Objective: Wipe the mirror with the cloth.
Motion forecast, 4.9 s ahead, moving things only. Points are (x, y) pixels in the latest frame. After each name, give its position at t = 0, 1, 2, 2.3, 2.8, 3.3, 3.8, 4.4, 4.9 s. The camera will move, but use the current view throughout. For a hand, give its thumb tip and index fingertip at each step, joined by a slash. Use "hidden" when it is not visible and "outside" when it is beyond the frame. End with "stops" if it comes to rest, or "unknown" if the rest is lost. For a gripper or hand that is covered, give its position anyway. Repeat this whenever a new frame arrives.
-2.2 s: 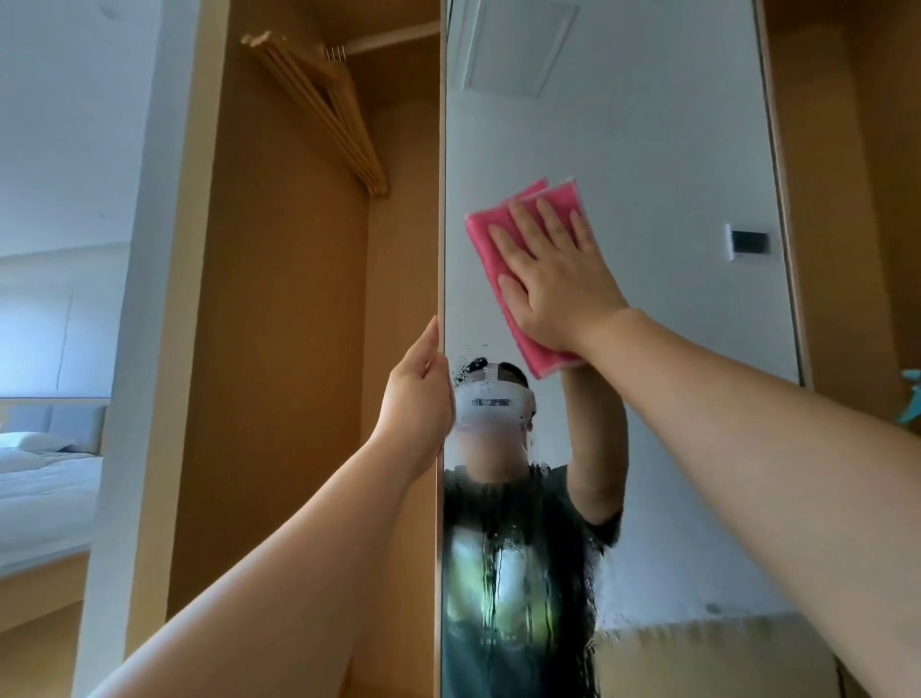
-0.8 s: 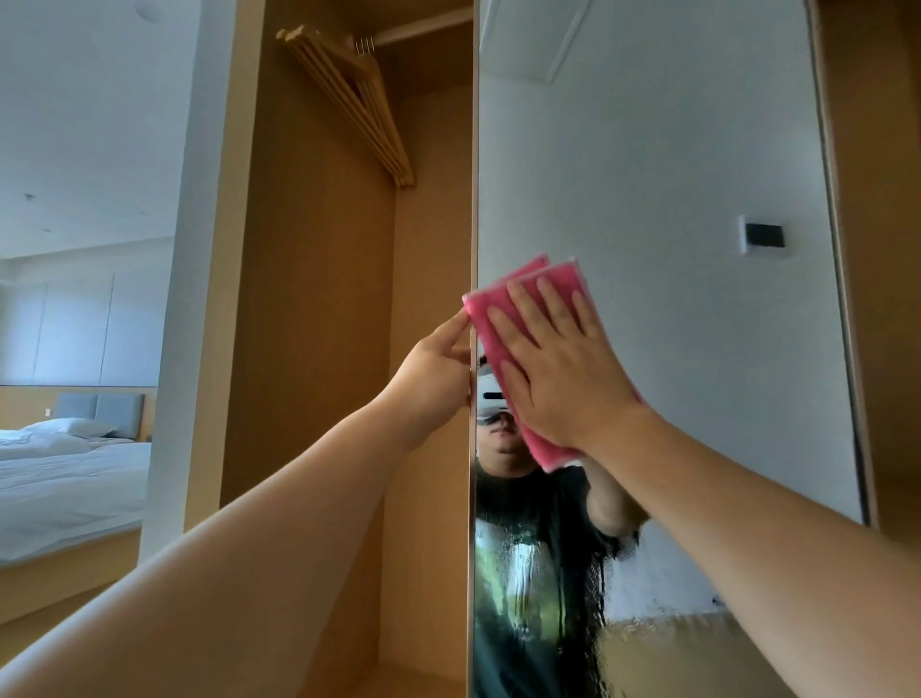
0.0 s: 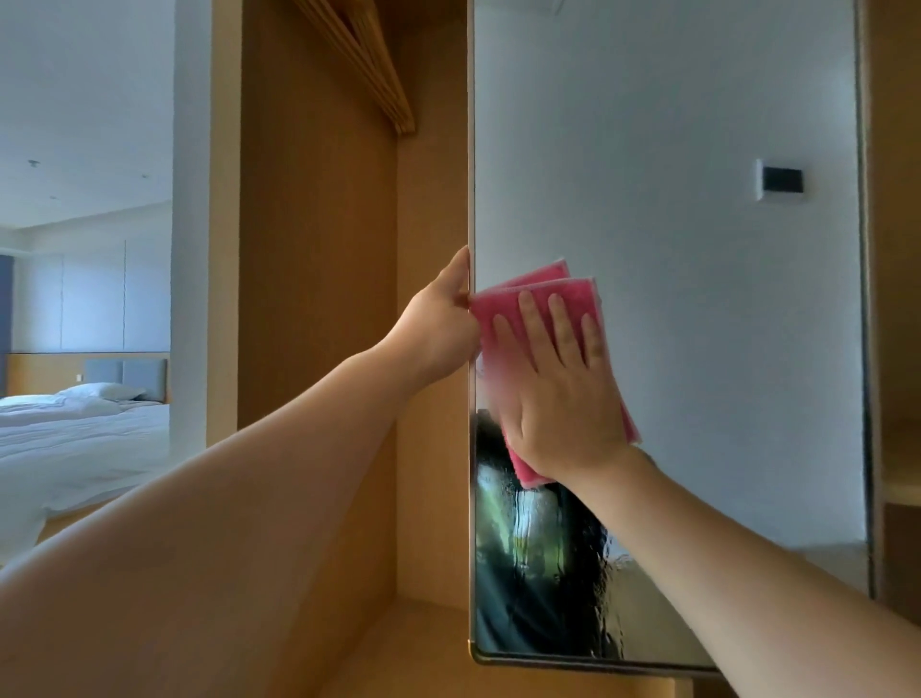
pink cleaning cloth: (553, 374) (535, 560) (639, 475) (657, 522) (673, 573) (728, 488) (798, 497) (811, 589) (742, 590)
left hand: (496, 319)/(490, 244) (485, 388)/(499, 299) (462, 449)/(473, 371) (482, 456)/(496, 369) (474, 457)/(488, 366) (473, 456)/(498, 369) (471, 459)/(496, 367) (455, 513)/(498, 482) (454, 510)/(498, 485)
right hand: (499, 371)/(504, 312) (491, 569)/(490, 501) (597, 477)/(600, 411) (615, 522)/(622, 455) (632, 573)/(639, 502) (682, 479)/(695, 411) (745, 487)/(764, 421) (754, 582)/(781, 516) (689, 585)/(724, 523)

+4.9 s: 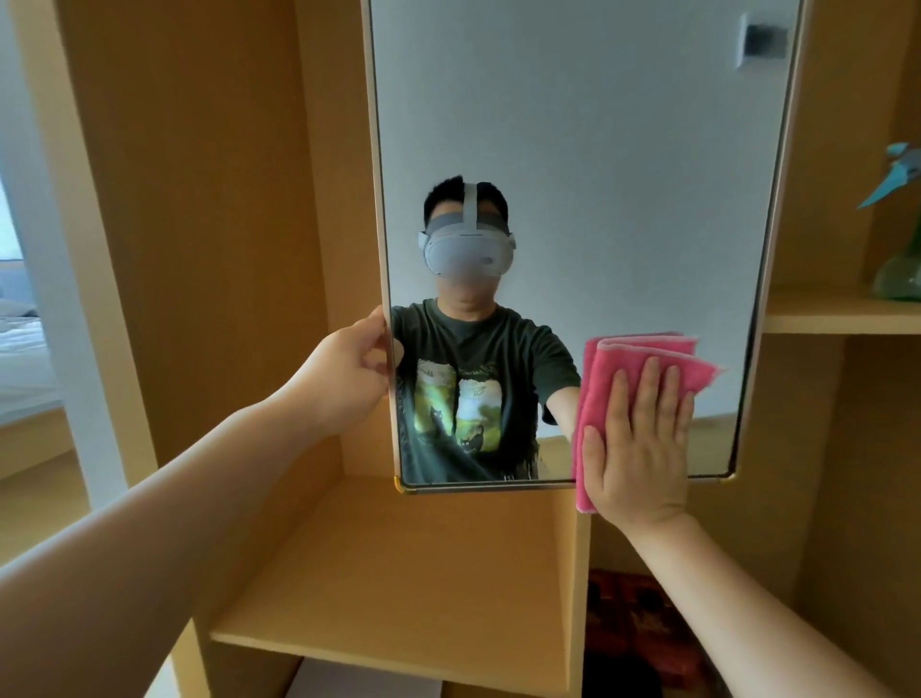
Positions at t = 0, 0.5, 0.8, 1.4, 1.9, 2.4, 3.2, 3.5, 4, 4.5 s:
pink cleaning cloth: (638, 416) (515, 424) (489, 427) (436, 450) (433, 501) (383, 362) outside outside outside outside
left hand: (372, 369)/(416, 339) (374, 368)/(410, 335) (365, 370)/(405, 346) (371, 375)/(402, 351) (369, 365)/(409, 340) (313, 248)/(368, 210) outside outside outside outside
right hand: (593, 417)/(629, 362) (468, 433)/(494, 374) (440, 436)/(464, 375) (399, 473)/(401, 418) (421, 523)/(407, 489) (385, 300)/(386, 305) outside outside outside outside

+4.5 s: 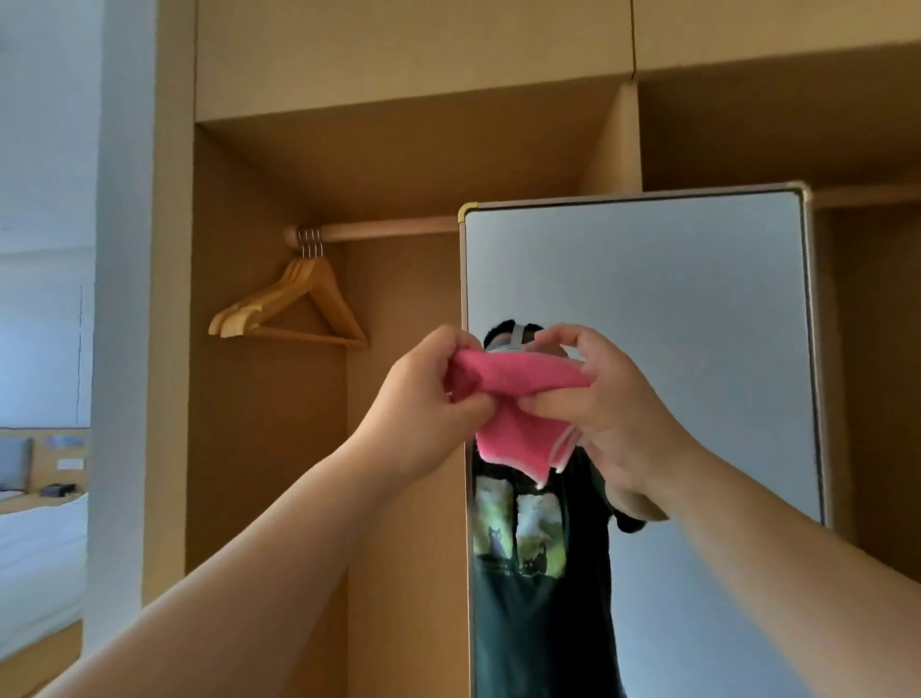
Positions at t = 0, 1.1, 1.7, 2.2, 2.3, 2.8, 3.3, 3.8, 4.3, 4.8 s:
pink cleaning cloth: (520, 406) (493, 194) (529, 209) (608, 203) (616, 203) (662, 198) (722, 196) (768, 195) (801, 210) (806, 252)
left hand: (488, 400)/(488, 369) (453, 312)/(465, 305) (456, 315)/(462, 291) (458, 317)/(460, 292) (463, 318)/(462, 290) unknown
right hand: (517, 408)/(528, 344) (502, 207)/(479, 197) (544, 221)/(515, 202) (629, 205)/(586, 198) (638, 204)/(597, 203) (695, 207)/(661, 211) (746, 211)/(721, 199) (798, 208)/(762, 181) (803, 258)/(787, 207) (796, 300)/(796, 231)

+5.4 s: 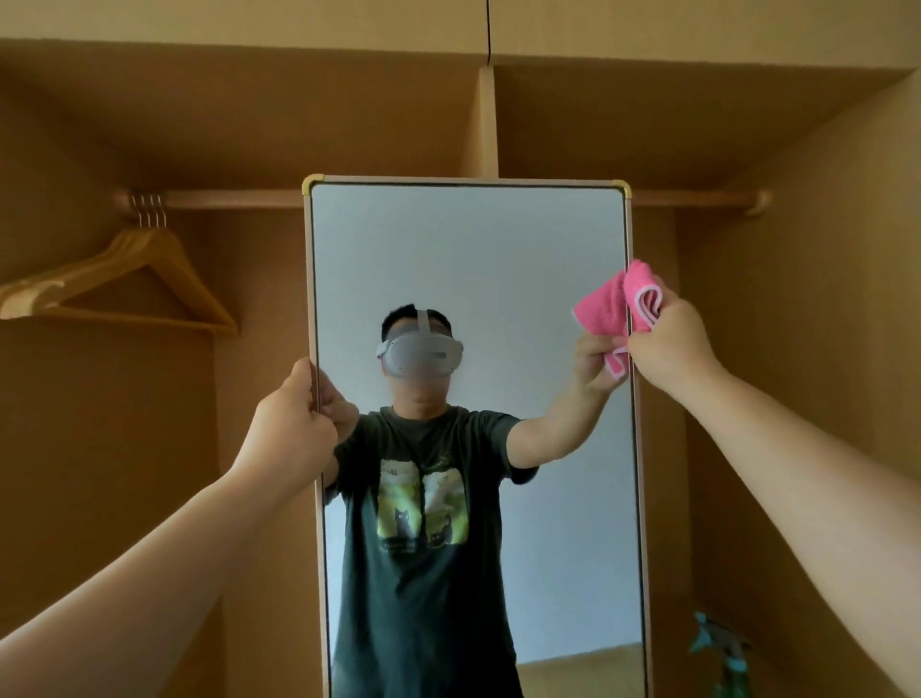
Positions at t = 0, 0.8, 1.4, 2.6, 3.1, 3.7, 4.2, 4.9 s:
pink cleaning cloth: (643, 296) (658, 380) (658, 433) (662, 557) (662, 607) (662, 658) outside outside
left hand: (314, 408)/(321, 391) (320, 498)/(342, 459) (325, 578)/(323, 492) outside outside outside outside outside
right hand: (632, 340)/(631, 281) (645, 424)/(634, 392) (645, 477)/(636, 447) (645, 589)/(637, 560) (652, 641)/(641, 601) (653, 694)/(640, 647) outside/(646, 697) outside

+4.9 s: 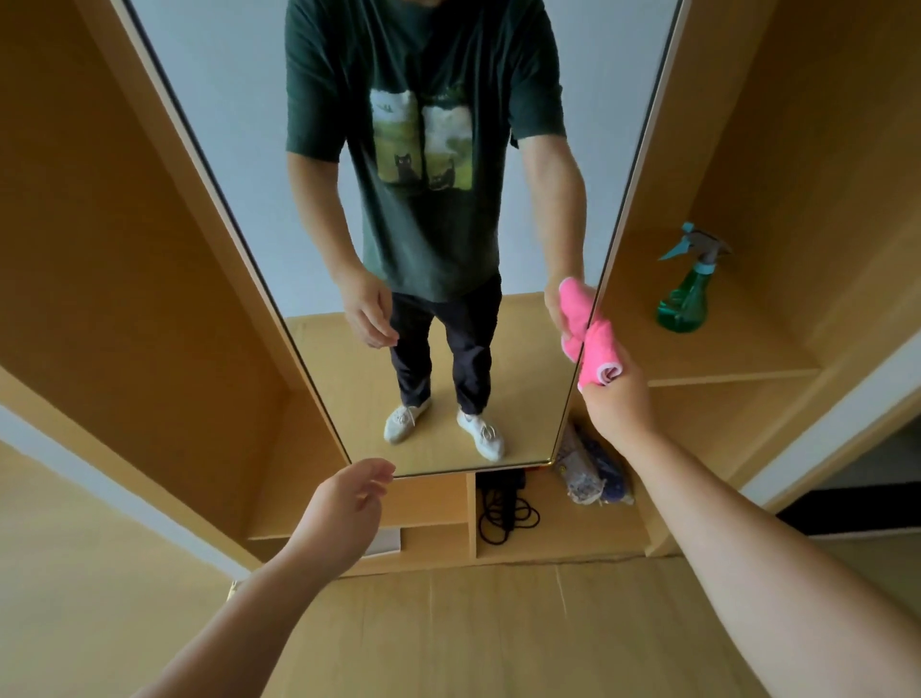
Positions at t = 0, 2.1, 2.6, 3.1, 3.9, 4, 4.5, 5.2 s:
pink cleaning cloth: (600, 355) (566, 450) (563, 461) (498, 428) outside outside hidden hidden
right hand: (592, 355)/(581, 343) (557, 466)/(559, 435) (554, 467)/(560, 455) (493, 442)/(492, 435) outside outside outside outside

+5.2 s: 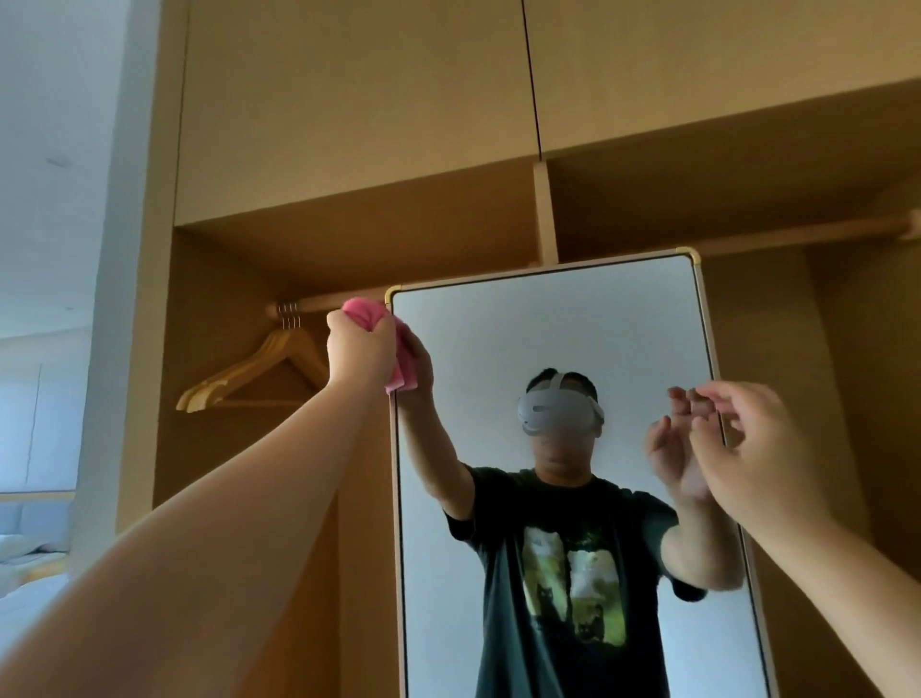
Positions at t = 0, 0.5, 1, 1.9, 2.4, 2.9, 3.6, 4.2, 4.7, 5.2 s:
pink cleaning cloth: (370, 331) (394, 353) (397, 400) (396, 476) (394, 538) (385, 590) (392, 672) outside outside outside
left hand: (381, 314)/(364, 314) (402, 331)/(409, 352) (413, 379)/(417, 394) (413, 467)/(418, 483) (403, 576)/(414, 524) (390, 620)/(409, 594) outside/(415, 690) outside outside outside
right hand: (703, 420)/(695, 393) (693, 449)/(715, 425) (698, 465)/(705, 471) (714, 550)/(736, 529) (722, 605)/(729, 588) (729, 646)/(733, 630) outside outside outside outside

